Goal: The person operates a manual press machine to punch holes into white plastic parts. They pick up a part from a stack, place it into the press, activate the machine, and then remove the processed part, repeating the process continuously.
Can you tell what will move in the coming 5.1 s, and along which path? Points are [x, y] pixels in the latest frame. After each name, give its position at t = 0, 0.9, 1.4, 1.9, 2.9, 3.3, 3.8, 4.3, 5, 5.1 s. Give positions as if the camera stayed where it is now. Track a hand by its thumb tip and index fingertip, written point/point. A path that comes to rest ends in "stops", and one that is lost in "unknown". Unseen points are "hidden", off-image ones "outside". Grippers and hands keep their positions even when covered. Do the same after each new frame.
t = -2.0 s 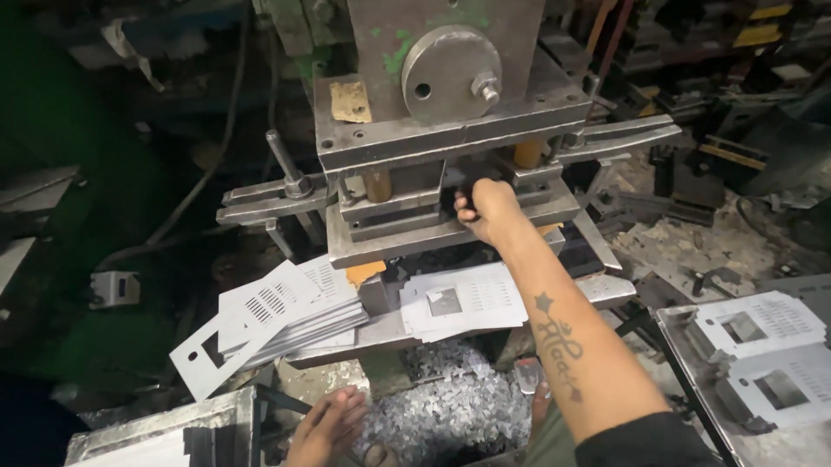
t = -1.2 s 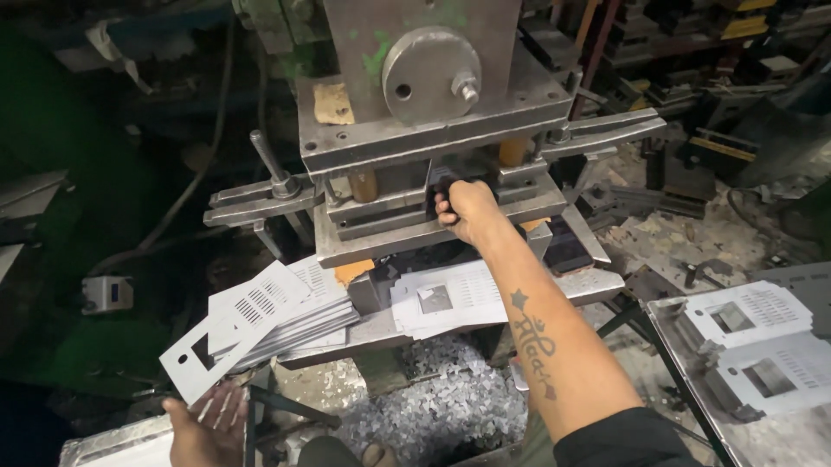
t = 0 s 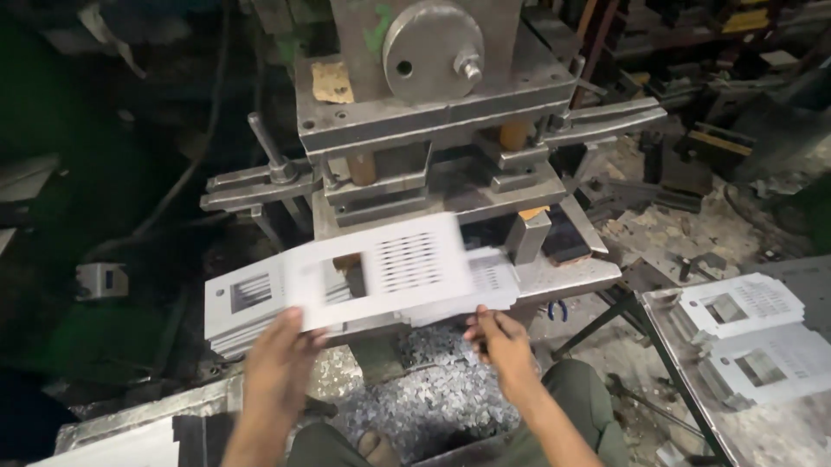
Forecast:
white slotted plate: [377, 272] [449, 158] [454, 155] [450, 157] [449, 220] [442, 277] stops
white slotted plate: [257, 291] [257, 291] [257, 291] [257, 291] [247, 287] [230, 313] [448, 191] [448, 159] [448, 157] [451, 153]
left hand: [293, 311]/[307, 309] [243, 285]/[233, 283] [261, 302]/[208, 301] [259, 302]/[206, 301] [186, 330]/[186, 336] [153, 361]/[172, 361] [378, 240]/[397, 239] [271, 278]/[258, 273] [240, 309]/[224, 328] [241, 309]/[220, 326]
right hand: [481, 308]/[470, 320] [453, 175]/[440, 172] [453, 180]/[444, 176] [451, 180]/[442, 176] [478, 246]/[474, 256] [478, 315]/[471, 335] [464, 224]/[451, 221] [448, 178]/[444, 186] [452, 175]/[448, 170] [455, 177]/[449, 169]

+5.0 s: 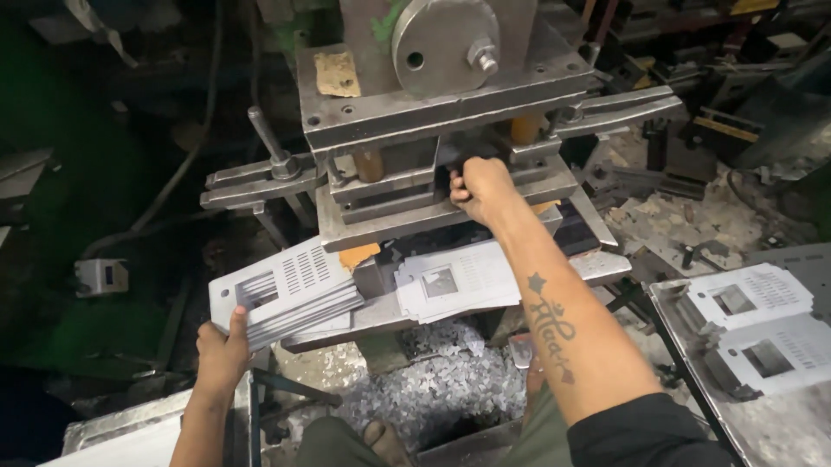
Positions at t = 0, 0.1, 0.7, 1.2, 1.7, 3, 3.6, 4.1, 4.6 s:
white slotted plate: [462, 150] [466, 146] [467, 148] [460, 155] [466, 235] [455, 276] stops
white slotted plate: [279, 279] [279, 279] [279, 279] [279, 279] [273, 275] [254, 308] [471, 155] [461, 151] [466, 156]
left hand: [243, 308]/[227, 327] [244, 308]/[222, 324] [244, 306]/[223, 325] [242, 310]/[215, 325] [238, 309]/[207, 322] [183, 373]/[199, 362] [364, 233]/[379, 233] [246, 277]/[203, 278] [258, 287]/[206, 284]
right hand: [463, 168]/[459, 162] [466, 170]/[460, 162] [459, 168]/[455, 168] [461, 172]/[454, 165] [503, 258]/[495, 269] [479, 341]/[470, 354] [459, 181]/[451, 182] [470, 173]/[458, 161] [457, 175]/[450, 169]

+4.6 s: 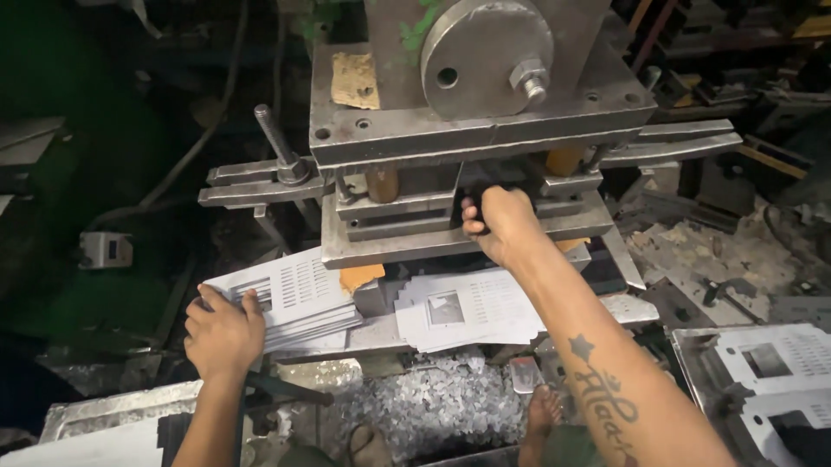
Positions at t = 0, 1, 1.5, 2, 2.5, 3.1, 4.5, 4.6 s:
white slotted plate: [491, 178] [488, 180] [486, 179] [483, 188] [466, 345] [456, 351] stops
white slotted plate: [277, 288] [277, 288] [277, 288] [277, 288] [269, 295] [244, 318] [485, 174] [490, 176]
left hand: [252, 294]/[198, 286] [248, 295]/[196, 285] [245, 296]/[195, 286] [244, 296]/[193, 286] [204, 336]/[202, 332] [158, 368]/[173, 367] [215, 316]/[191, 312] [224, 320]/[181, 318]
right hand: [478, 198]/[472, 191] [479, 204]/[471, 193] [478, 201]/[468, 189] [474, 194]/[470, 190] [497, 339]/[493, 347] [484, 343]/[476, 363] [484, 198]/[475, 186] [486, 201]/[475, 185]

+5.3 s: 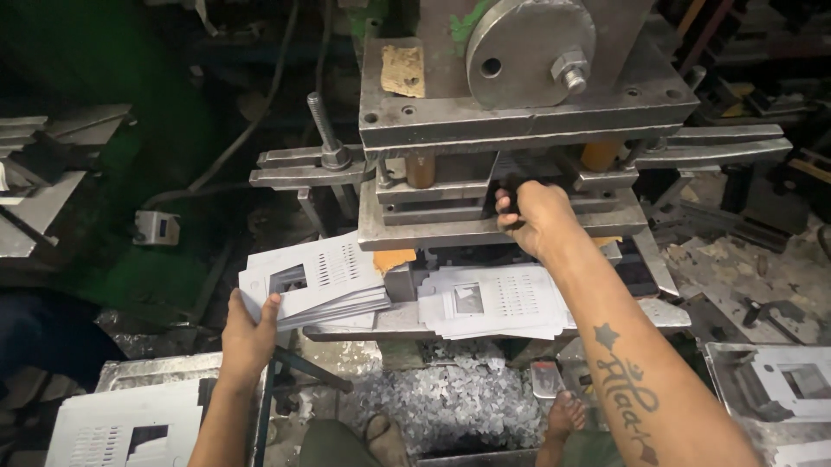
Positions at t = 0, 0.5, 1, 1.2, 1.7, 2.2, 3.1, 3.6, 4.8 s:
white slotted plate: [523, 170] [524, 168] [522, 173] [521, 181] [504, 258] [494, 294] stops
white slotted plate: [309, 272] [309, 272] [309, 272] [309, 272] [277, 306] [397, 312] [526, 168] stops
left hand: [277, 297]/[235, 290] [276, 297]/[233, 290] [275, 296]/[232, 290] [275, 296]/[233, 291] [225, 338]/[228, 335] [291, 319]/[313, 314] [287, 262]/[272, 259] [290, 283]/[240, 276] [290, 283]/[241, 277]
right hand: [516, 197]/[506, 185] [515, 195]/[506, 188] [517, 197]/[506, 185] [517, 196]/[506, 183] [537, 291]/[529, 292] [499, 339]/[489, 350] [522, 193]/[509, 191] [529, 192]/[521, 180] [520, 190]/[508, 185]

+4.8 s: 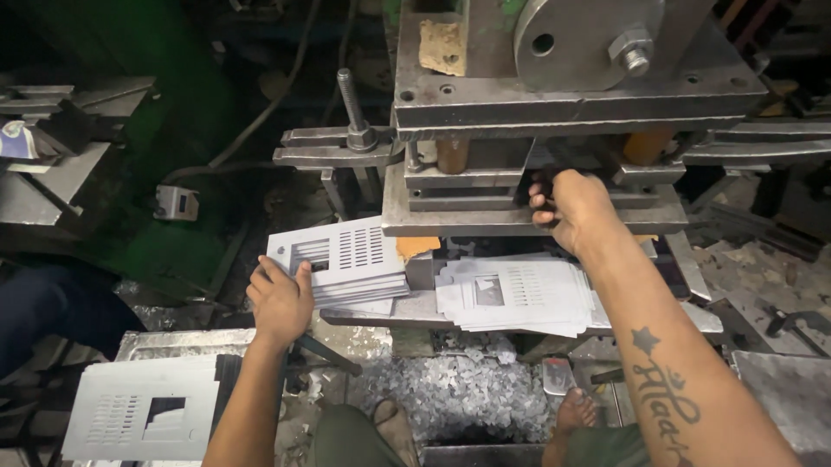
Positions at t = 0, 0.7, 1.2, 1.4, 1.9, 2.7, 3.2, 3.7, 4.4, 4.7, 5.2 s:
white slotted plate: [558, 156] [558, 160] [553, 158] [552, 158] [551, 162] [550, 163] [549, 166] [553, 159] [512, 300] stops
white slotted plate: [334, 252] [334, 252] [334, 252] [334, 252] [334, 252] [334, 252] [334, 252] [334, 252] [314, 297] [532, 257] [552, 158]
left hand: [307, 267]/[259, 259] [306, 270]/[257, 259] [304, 269]/[254, 259] [304, 269]/[255, 260] [302, 271]/[254, 260] [300, 271]/[251, 260] [299, 271]/[251, 259] [301, 267]/[259, 254] [236, 334]/[248, 326] [417, 280]/[427, 281] [389, 258]/[401, 252]
right hand: [551, 183]/[538, 178] [550, 183]/[539, 179] [547, 182]/[536, 179] [549, 181]/[536, 177] [548, 184]/[537, 178] [549, 187]/[535, 184] [550, 185]/[535, 180] [554, 177]/[544, 173] [552, 352]/[531, 367] [543, 316]/[523, 302] [536, 183]/[526, 185]

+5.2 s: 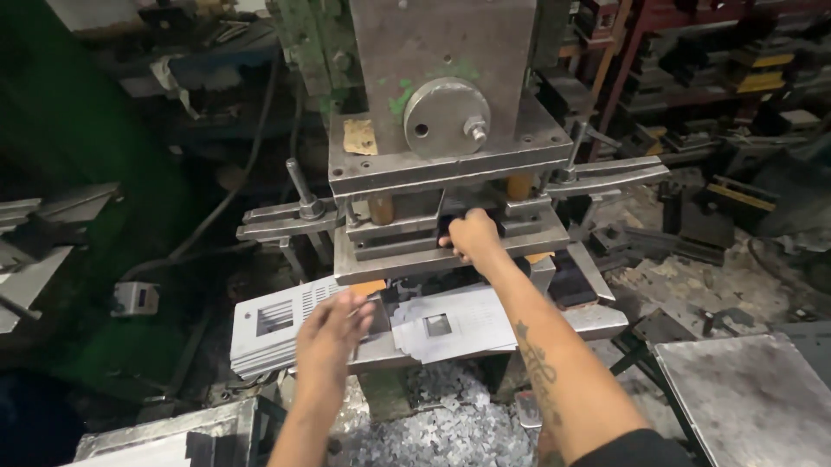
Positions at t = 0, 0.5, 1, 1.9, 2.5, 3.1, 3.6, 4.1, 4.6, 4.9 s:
white slotted plate: [464, 204] [466, 206] [463, 205] [462, 203] [455, 320] stops
white slotted plate: [288, 313] [288, 313] [288, 313] [288, 313] [295, 310] [413, 306] [463, 208] stops
left hand: [343, 298]/[354, 293] [326, 360]/[278, 320] [306, 362]/[283, 323] [306, 360]/[285, 326] [269, 347]/[272, 326] [388, 356]/[387, 320] [334, 365]/[305, 302] [331, 355]/[303, 300] stops
right hand: [458, 225]/[453, 228] [469, 227]/[462, 218] [467, 228]/[456, 219] [465, 224]/[460, 226] [484, 346]/[480, 363] [438, 335]/[429, 330] [471, 234]/[467, 233] [460, 221]/[451, 223] stops

